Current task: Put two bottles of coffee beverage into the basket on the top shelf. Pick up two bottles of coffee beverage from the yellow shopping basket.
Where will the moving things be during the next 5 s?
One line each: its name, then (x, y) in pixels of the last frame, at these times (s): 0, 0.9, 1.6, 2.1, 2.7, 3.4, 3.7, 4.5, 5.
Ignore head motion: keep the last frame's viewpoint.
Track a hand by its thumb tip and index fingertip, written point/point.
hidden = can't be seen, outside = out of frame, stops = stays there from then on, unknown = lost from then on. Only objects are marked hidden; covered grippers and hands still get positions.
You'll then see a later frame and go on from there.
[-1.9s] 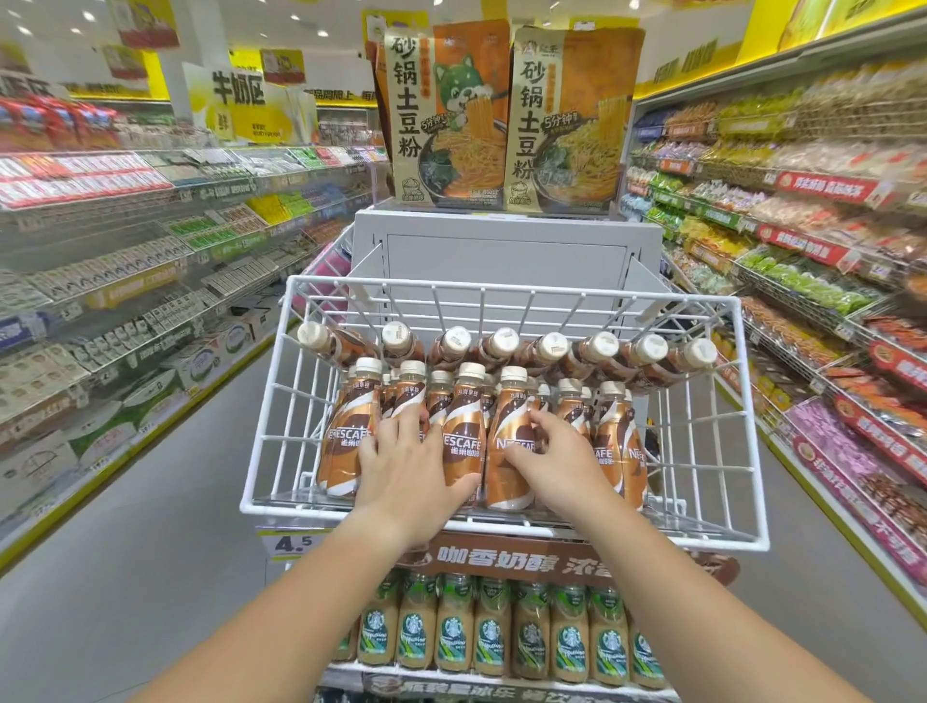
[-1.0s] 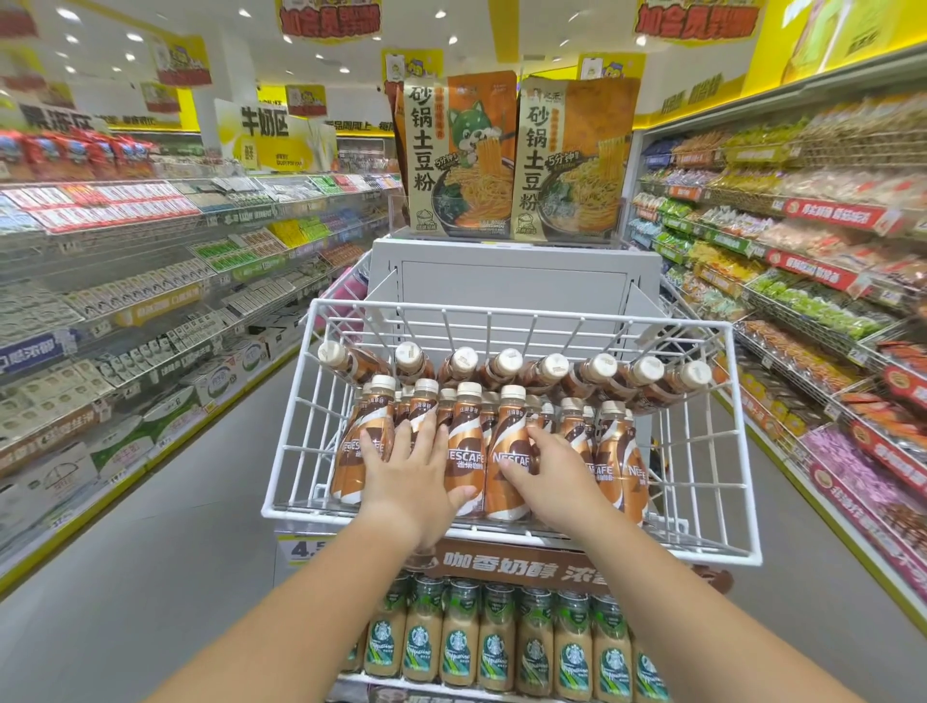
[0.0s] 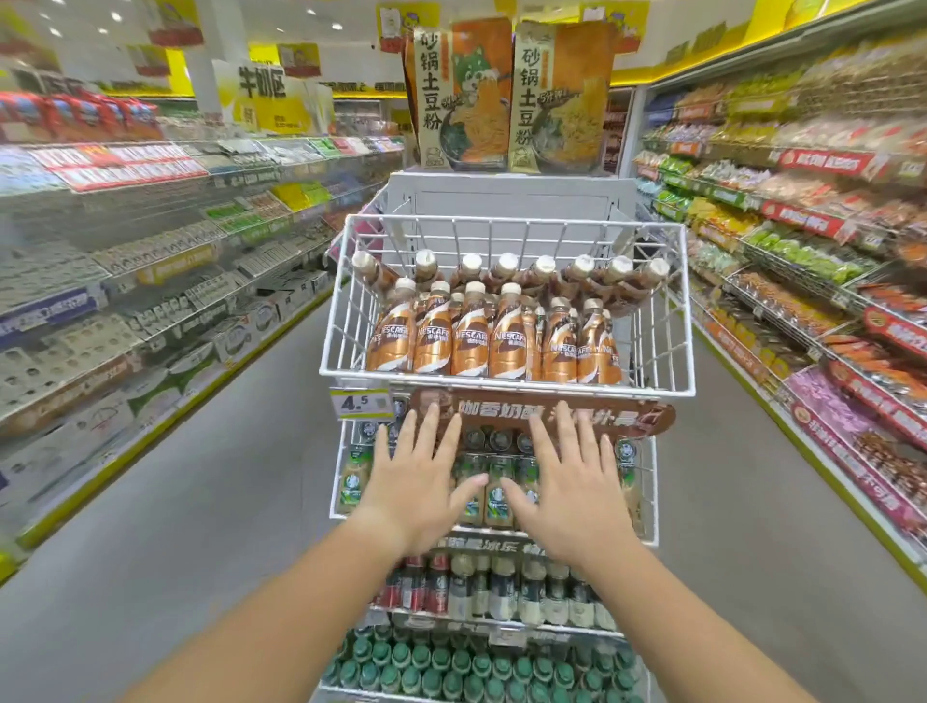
brown Nescafe coffee bottle: hidden outside outside outside outside (439, 615) (451, 448) (543, 322) (553, 333)
brown Nescafe coffee bottle: hidden outside outside outside outside (519, 588) (546, 450) (592, 337) (583, 344)
left hand: (483, 473)/(456, 411) outside outside outside outside (451, 642)/(442, 614) (464, 471)/(452, 449) (562, 328)/(521, 320) (571, 339)/(526, 339)
right hand: (503, 472)/(536, 408) outside outside outside outside (507, 568)/(516, 548) (528, 417)/(548, 379) (585, 310)/(603, 287) (589, 314)/(594, 298)

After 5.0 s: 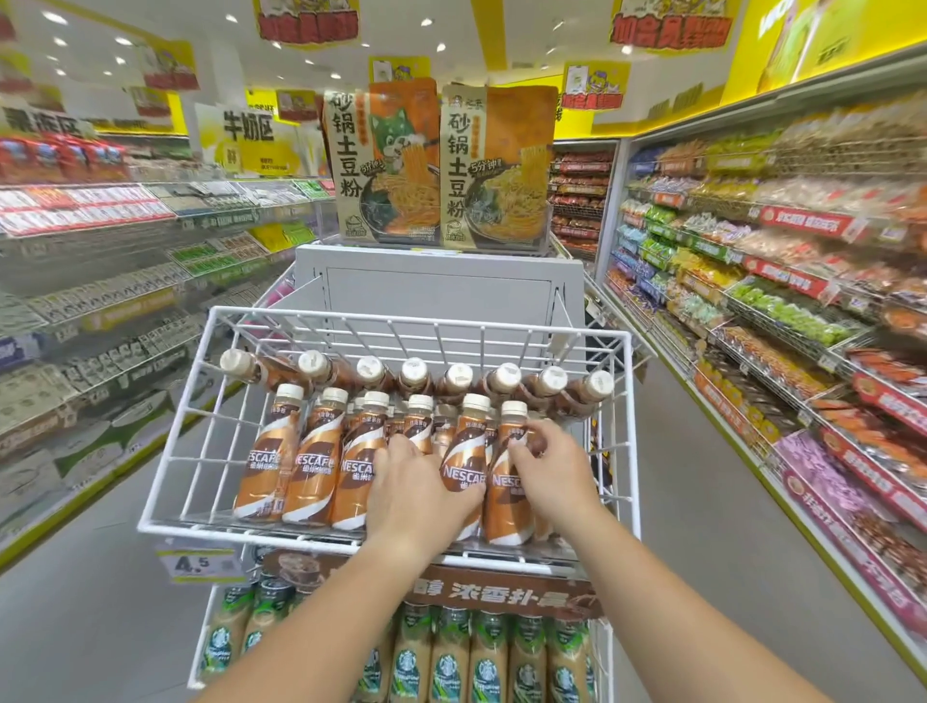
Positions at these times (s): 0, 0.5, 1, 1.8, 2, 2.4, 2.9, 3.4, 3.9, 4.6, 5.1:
brown Nescafe coffee bottle: outside outside outside outside outside outside outside outside outside outside (164, 627)
brown Nescafe coffee bottle: outside outside outside outside outside outside outside outside outside outside (379, 589)
left hand: (485, 480)/(435, 469) (466, 477)/(437, 427) (460, 501)/(433, 436) outside/(315, 632) outside outside outside outside outside outside (188, 681)/(196, 581)
right hand: (514, 440)/(525, 414) (518, 447)/(521, 418) (502, 468)/(524, 416) outside/(474, 645) outside outside outside outside outside outside outside/(372, 595)

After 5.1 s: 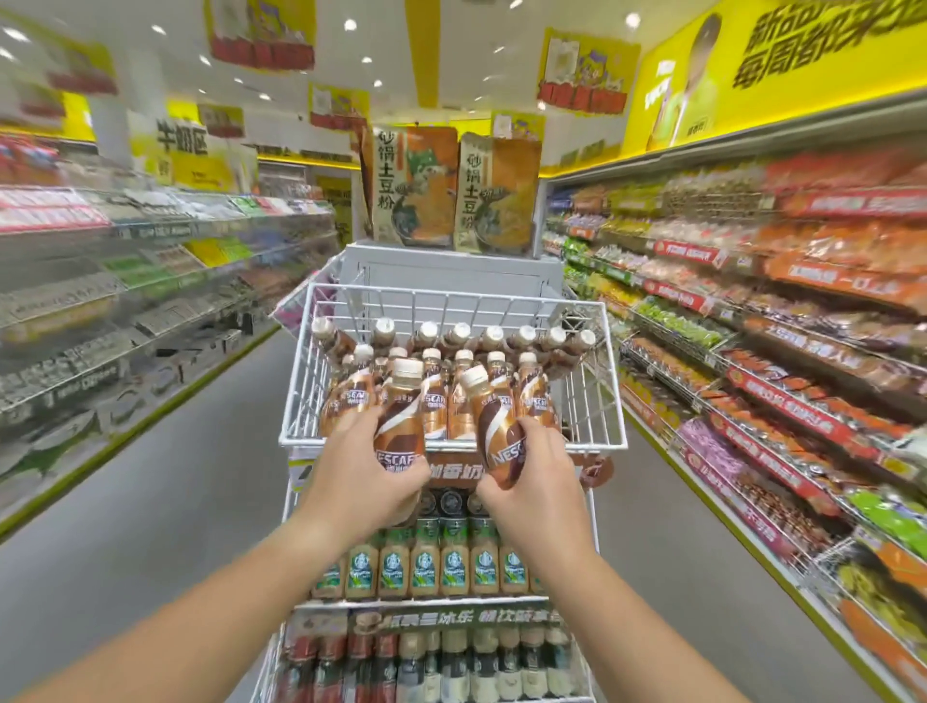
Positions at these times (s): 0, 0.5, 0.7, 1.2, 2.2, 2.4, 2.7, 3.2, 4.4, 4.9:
brown Nescafe coffee bottle: (400, 439) (451, 357) (497, 374) (521, 381) (539, 379) (545, 377) (567, 377) (572, 397) (565, 400) (565, 400)
brown Nescafe coffee bottle: (498, 432) (543, 366) (575, 374) (566, 403) (570, 401) (575, 397) (585, 400) (585, 400) (585, 400) hidden
left hand: (426, 460)/(401, 424) (478, 362)/(441, 347) (518, 377)/(482, 353) (537, 386)/(519, 377) (548, 388)/(538, 377) (560, 376)/(544, 372) (583, 377)/(559, 363) (590, 394)/(556, 398) (560, 448)/(538, 383) (459, 644)/(437, 559)
right hand: (488, 476)/(512, 417) (533, 383)/(553, 355) (570, 389)/(579, 376) (564, 409)/(577, 399) (585, 411)/(578, 401) (590, 404)/(589, 396) (608, 420)/(618, 381) (666, 433)/(679, 417) (610, 448)/(616, 406) (521, 636)/(536, 569)

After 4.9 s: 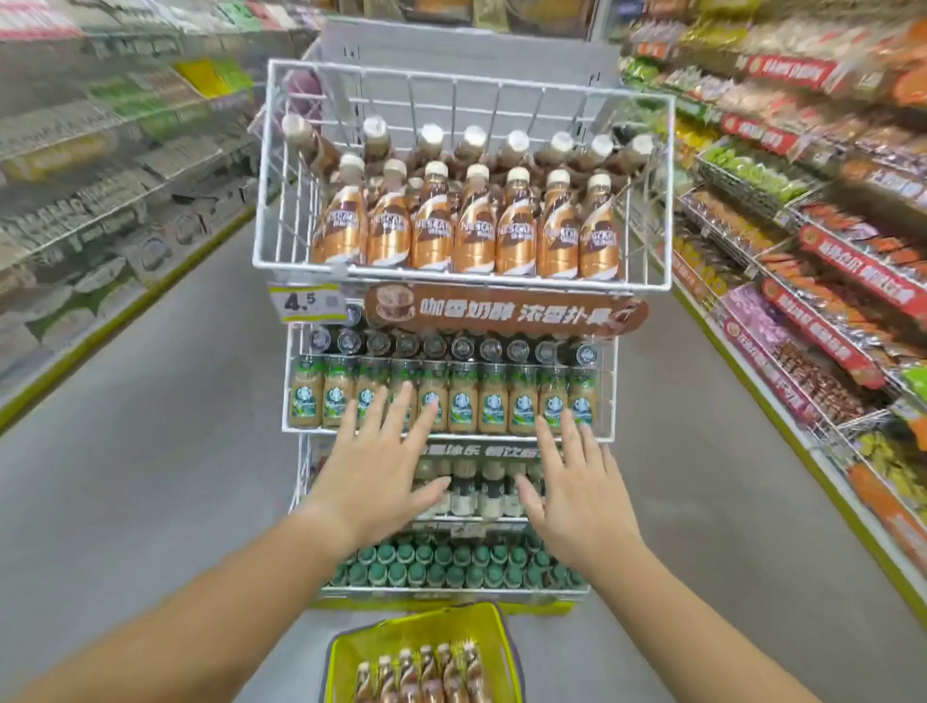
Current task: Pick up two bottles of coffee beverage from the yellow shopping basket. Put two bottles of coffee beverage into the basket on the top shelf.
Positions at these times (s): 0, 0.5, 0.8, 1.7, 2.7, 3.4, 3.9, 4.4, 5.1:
brown Nescafe coffee bottle: (365, 686) (365, 686) (365, 686) outside (382, 646) (348, 438) (275, 191) (301, 174) (361, 203)
brown Nescafe coffee bottle: (475, 674) (475, 674) (475, 674) (473, 680) (442, 625) (462, 420) (440, 234) (412, 186) (410, 207)
left hand: (450, 475)/(433, 396) (410, 651)/(393, 591) outside/(373, 677) outside (394, 660)/(391, 635) (370, 471)/(370, 418) (310, 210)/(300, 196) (325, 181)/(279, 145) (387, 202)/(349, 170)
right hand: (518, 473)/(542, 413) (479, 638)/(490, 588) outside/(461, 668) (445, 689)/(456, 684) (436, 645)/(444, 612) (441, 451)/(463, 416) (409, 243)/(463, 187) (391, 177)/(430, 138) (396, 188)/(435, 176)

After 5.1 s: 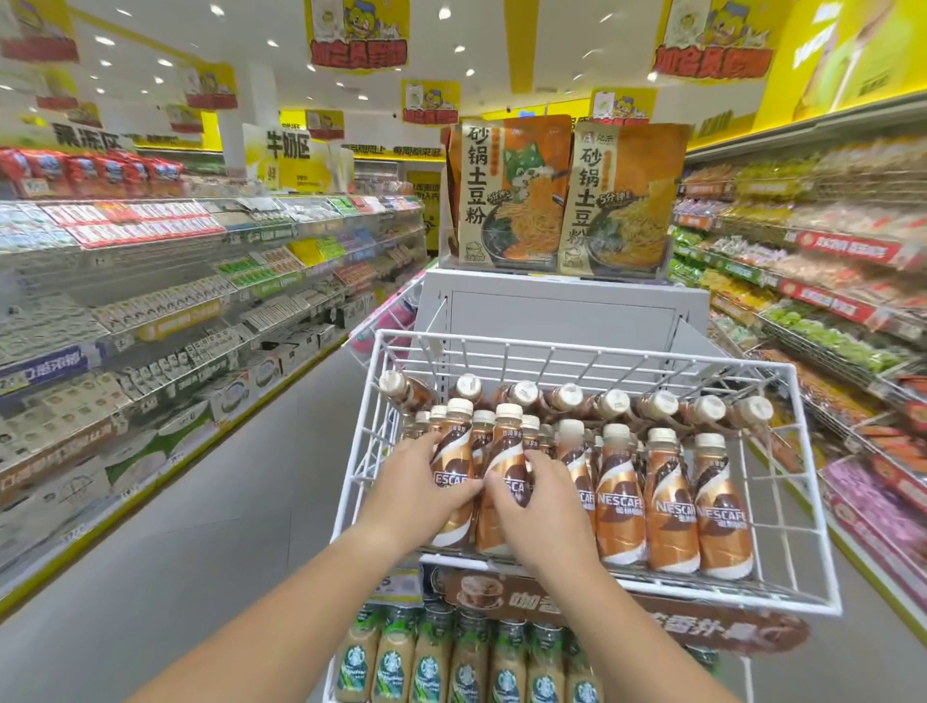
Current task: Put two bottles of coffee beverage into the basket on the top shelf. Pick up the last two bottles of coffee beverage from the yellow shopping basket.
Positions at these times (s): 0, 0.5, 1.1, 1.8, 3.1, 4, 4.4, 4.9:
brown Nescafe coffee bottle: (452, 473) (451, 473) (419, 469) (393, 464) stops
brown Nescafe coffee bottle: (504, 480) (500, 479) (475, 474) (452, 472) (452, 463) stops
left hand: (481, 479)/(440, 429) (465, 501)/(452, 425) (428, 503)/(427, 481) (405, 490)/(376, 448) (368, 516)/(357, 446) outside outside outside
right hand: (492, 468)/(530, 440) (493, 476)/(526, 441) (469, 470)/(497, 443) (443, 465)/(473, 437) (460, 534)/(493, 469) outside outside outside

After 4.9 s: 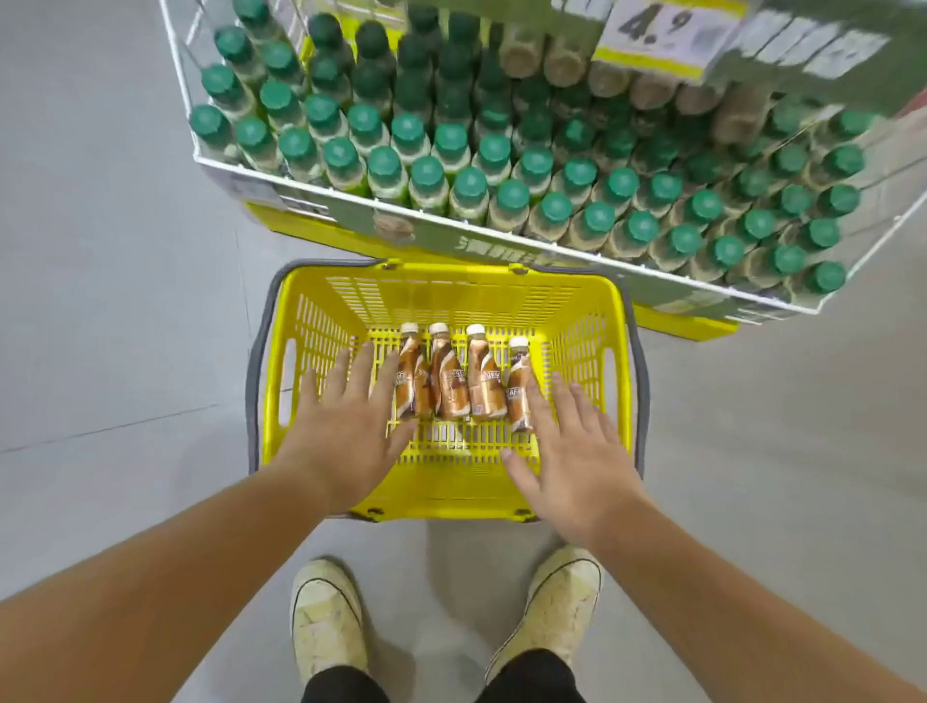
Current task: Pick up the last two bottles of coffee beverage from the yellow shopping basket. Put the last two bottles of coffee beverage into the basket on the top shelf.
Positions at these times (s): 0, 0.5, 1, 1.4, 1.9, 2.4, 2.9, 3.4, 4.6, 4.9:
brown Nescafe coffee bottle: (411, 374) (416, 370) (397, 373) (405, 300) hidden hidden hidden hidden hidden hidden
brown Nescafe coffee bottle: (521, 386) (511, 378) (519, 376) (551, 315) hidden hidden hidden hidden hidden hidden
left hand: (414, 412)/(387, 350) (436, 406)/(410, 348) (408, 400)/(391, 385) (421, 364)/(407, 320) unknown
right hand: (504, 445)/(532, 376) (505, 417)/(531, 367) (512, 411)/(530, 375) (524, 377)/(550, 319) unknown

